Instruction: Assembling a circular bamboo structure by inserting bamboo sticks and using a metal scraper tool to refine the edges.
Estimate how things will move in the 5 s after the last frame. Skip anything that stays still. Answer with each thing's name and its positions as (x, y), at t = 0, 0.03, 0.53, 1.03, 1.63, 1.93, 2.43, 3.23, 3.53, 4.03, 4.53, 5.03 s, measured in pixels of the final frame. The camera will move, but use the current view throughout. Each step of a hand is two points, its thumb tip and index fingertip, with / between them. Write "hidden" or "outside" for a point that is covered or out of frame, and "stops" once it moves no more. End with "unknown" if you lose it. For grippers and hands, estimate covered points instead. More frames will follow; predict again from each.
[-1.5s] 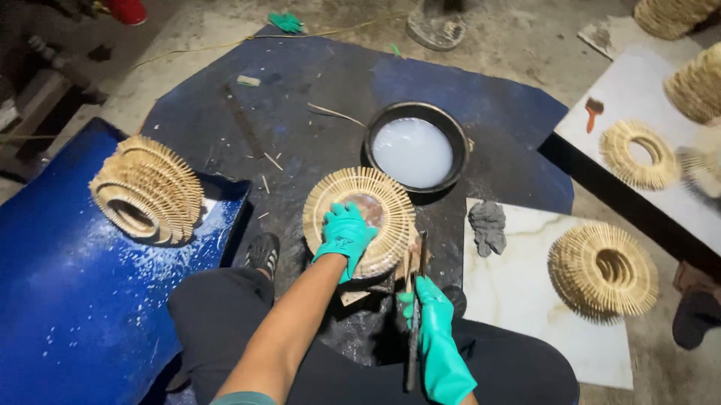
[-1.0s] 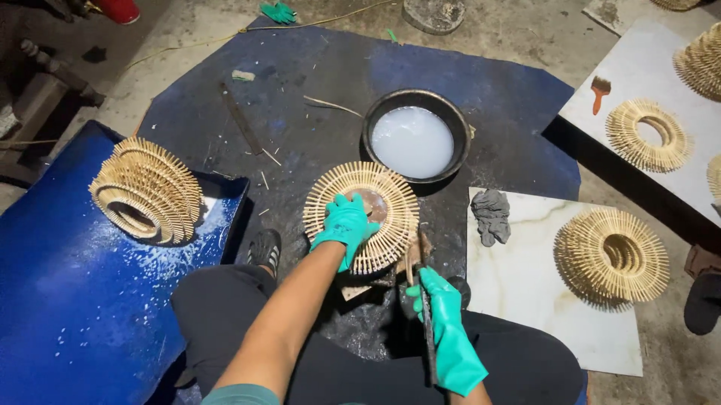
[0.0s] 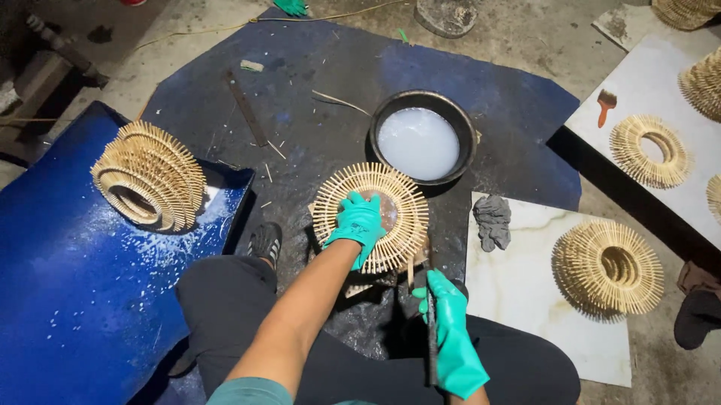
left hand: (381, 234)/(373, 195) (381, 234)/(374, 196) (377, 234)/(379, 197) (379, 238)/(384, 199) (372, 243)/(383, 201) (374, 243)/(379, 199) (387, 233)/(370, 194) (385, 234)/(379, 199) (386, 235)/(369, 195) (382, 239)/(371, 196) (379, 239)/(373, 198) (367, 236)/(360, 200)

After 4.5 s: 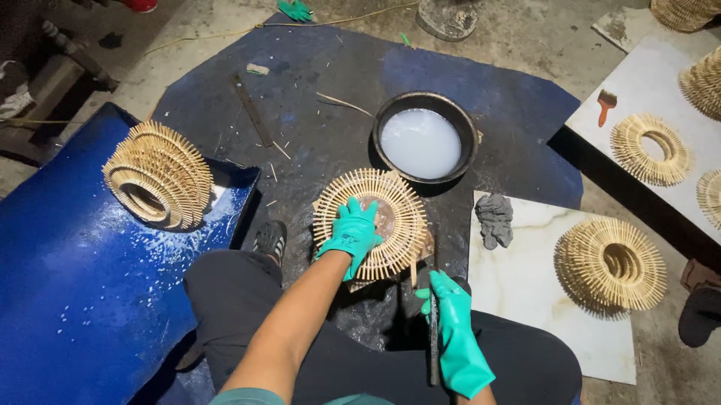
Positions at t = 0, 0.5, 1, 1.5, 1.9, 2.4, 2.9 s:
long dark metal scraper: (434, 308) (439, 307) (439, 306) (440, 309) (443, 312) (438, 306) (494, 206)
left hand: (380, 241)/(374, 201) (368, 238)/(361, 203) (373, 244)/(364, 202) (367, 245)/(368, 203) (366, 239)/(370, 200) (374, 237)/(362, 196) (330, 230)/(329, 225)
right hand: (434, 275)/(432, 271) (437, 273)/(433, 269) (437, 271)/(429, 269) (437, 272)/(432, 268) (438, 278)/(431, 272) (435, 274)/(433, 269) (444, 234)/(444, 220)

